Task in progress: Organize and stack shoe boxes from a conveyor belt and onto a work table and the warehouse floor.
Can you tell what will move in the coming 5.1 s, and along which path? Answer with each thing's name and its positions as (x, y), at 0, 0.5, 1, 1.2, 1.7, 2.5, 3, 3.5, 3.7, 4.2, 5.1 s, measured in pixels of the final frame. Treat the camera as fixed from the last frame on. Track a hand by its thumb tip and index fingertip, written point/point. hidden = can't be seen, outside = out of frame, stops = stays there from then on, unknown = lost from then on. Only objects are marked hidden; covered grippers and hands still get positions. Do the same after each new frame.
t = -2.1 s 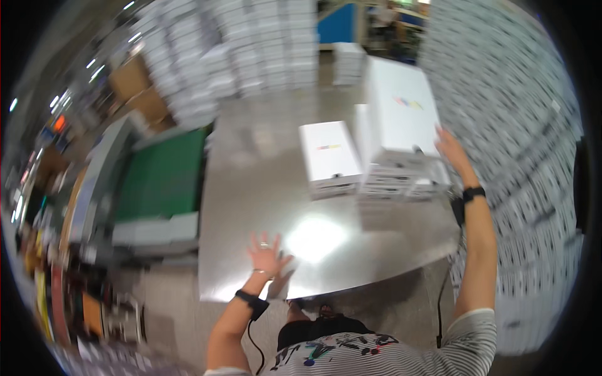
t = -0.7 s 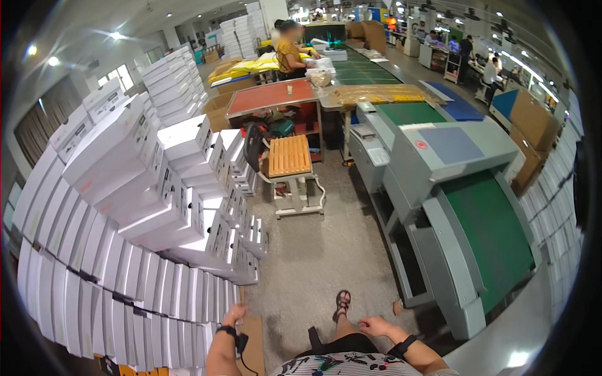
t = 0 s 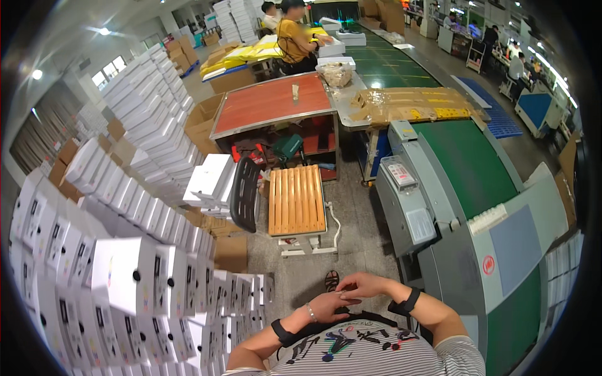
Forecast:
left hand: (348, 315)/(360, 301) (362, 214)/(379, 203) (353, 164)/(361, 157) (326, 153)/(328, 145) (294, 155)/(288, 150) (320, 166)/(322, 155) (319, 169)/(323, 158) (319, 169)/(323, 157) (319, 169)/(323, 158) (319, 169)/(323, 155) (323, 164)/(327, 155)
right hand: (344, 296)/(339, 291) (365, 194)/(362, 196) (365, 154)/(364, 153) (362, 168)/(362, 168) (350, 190)/(351, 190) (347, 190)/(348, 191) (349, 196)/(350, 194) stops

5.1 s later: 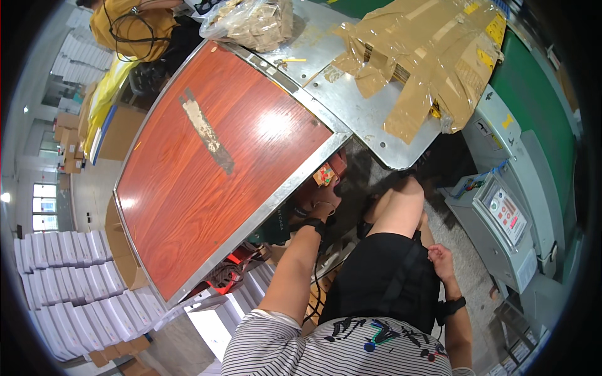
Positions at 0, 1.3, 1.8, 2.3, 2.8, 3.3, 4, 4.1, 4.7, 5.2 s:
left hand: (336, 199)/(330, 175) (330, 197)/(320, 173) (319, 185)/(305, 164) unknown

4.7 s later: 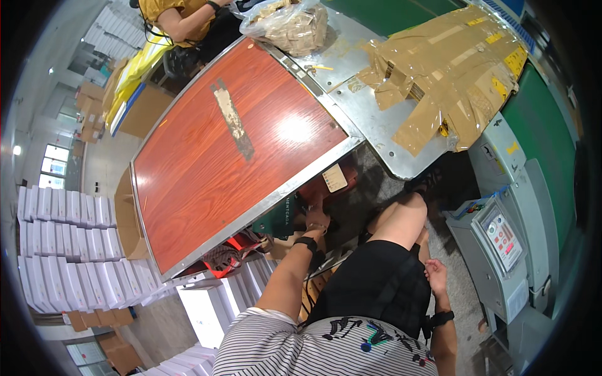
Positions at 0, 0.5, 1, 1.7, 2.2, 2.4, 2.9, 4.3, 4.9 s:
left hand: (327, 216)/(318, 192) (331, 196)/(326, 177) (327, 190)/(326, 173) (328, 197)/(323, 178) (334, 204)/(328, 185) (330, 198)/(324, 178) (329, 190)/(325, 169) (334, 192)/(332, 173) (335, 197)/(332, 178)

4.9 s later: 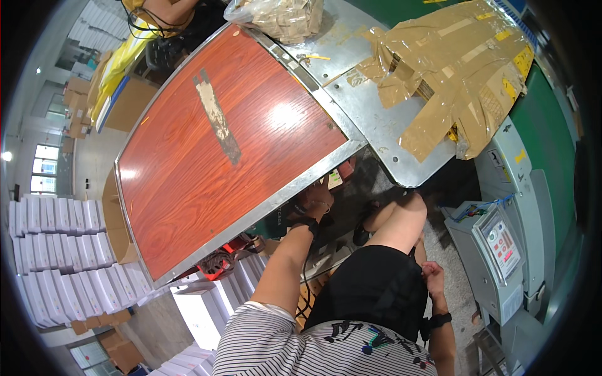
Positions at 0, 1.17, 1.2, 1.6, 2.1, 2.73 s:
left hand: (329, 193)/(326, 173) (328, 193)/(325, 170) (329, 192)/(325, 169) (327, 191)/(321, 167) (327, 204)/(318, 182) (331, 213)/(320, 190)

